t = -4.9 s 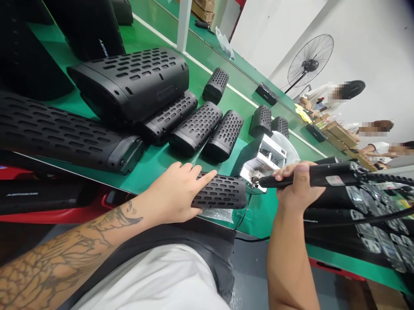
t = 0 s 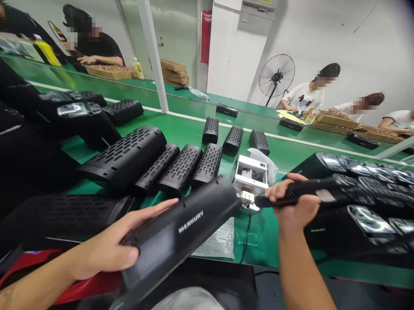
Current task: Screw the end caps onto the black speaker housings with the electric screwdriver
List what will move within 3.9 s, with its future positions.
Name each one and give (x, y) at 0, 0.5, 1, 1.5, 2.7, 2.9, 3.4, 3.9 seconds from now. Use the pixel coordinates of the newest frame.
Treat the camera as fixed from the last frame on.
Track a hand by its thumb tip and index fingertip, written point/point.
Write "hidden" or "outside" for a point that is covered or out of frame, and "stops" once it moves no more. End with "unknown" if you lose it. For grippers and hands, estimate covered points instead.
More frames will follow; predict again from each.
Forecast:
black electric screwdriver: (304, 193) (274, 191) (270, 256) (256, 249) (272, 196) (264, 189) (266, 213) (204, 259)
right hand: (318, 199)/(290, 180) (273, 193)/(262, 185) (293, 271)/(277, 250) (278, 283)/(249, 240) (311, 214)/(270, 190) (265, 188)/(258, 183) (301, 231)/(264, 197) (206, 286)/(202, 252)

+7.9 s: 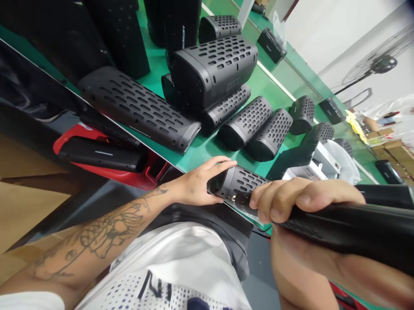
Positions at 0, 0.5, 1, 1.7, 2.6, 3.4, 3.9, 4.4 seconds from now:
black electric screwdriver: (336, 226) (299, 221) (271, 219) outside outside outside (388, 254) hidden
black slotted speaker housing: (243, 186) (243, 186) (242, 185) (251, 214) (240, 181) (243, 182) (244, 184) (242, 181)
left hand: (222, 200)/(238, 163) (222, 201)/(239, 164) (225, 202)/(239, 165) (215, 241)/(236, 220) (246, 202)/(266, 177) (251, 204)/(267, 177) stops
right hand: (377, 223)/(311, 214) (291, 238)/(279, 209) (290, 235)/(264, 216) unknown

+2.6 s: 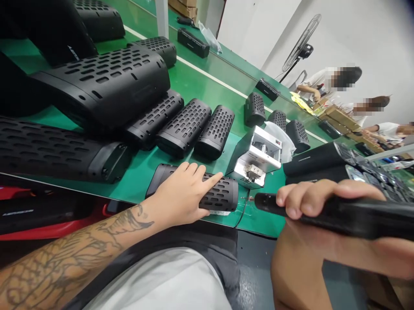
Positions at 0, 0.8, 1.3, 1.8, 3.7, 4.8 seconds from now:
black electric screwdriver: (340, 213) (297, 231) (275, 224) hidden (258, 219) (252, 246)
black slotted speaker housing: (193, 189) (196, 189) (200, 190) (197, 189) (204, 192) (202, 191)
left hand: (205, 208)/(218, 175) (209, 209)/(219, 175) (208, 211)/(220, 175) (210, 209)/(218, 174) (189, 207)/(203, 172) (175, 215)/(175, 171)
right hand: outside/(335, 188) (333, 273)/(279, 221) (272, 239)/(263, 225) unknown

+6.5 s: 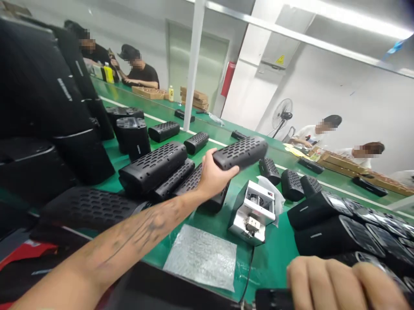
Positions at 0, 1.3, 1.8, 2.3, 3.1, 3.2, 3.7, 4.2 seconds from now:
black electric screwdriver: hidden hidden (349, 262) (285, 215) (280, 218) (281, 222) (273, 275) (265, 268)
black slotted speaker housing: (240, 154) (246, 165) stops
black slotted speaker housing: (269, 170) (276, 171) (270, 155) (245, 191) (201, 251) stops
left hand: (235, 169)/(216, 151) (287, 173)/(281, 172) (260, 151)/(257, 160) unknown

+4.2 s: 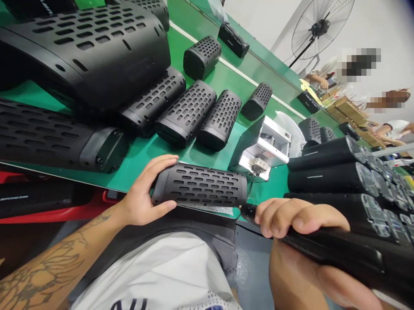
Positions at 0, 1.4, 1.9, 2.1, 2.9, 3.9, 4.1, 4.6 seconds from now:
black electric screwdriver: (333, 241) (342, 187) (316, 256) (299, 242) (262, 248) (334, 180) (324, 254) hidden
left hand: (175, 197)/(176, 161) (178, 201)/(172, 168) (180, 203)/(173, 167) (181, 204)/(174, 168) (181, 208)/(174, 169) (183, 212)/(175, 170) stops
right hand: outside/(298, 234) outside/(335, 174) unknown

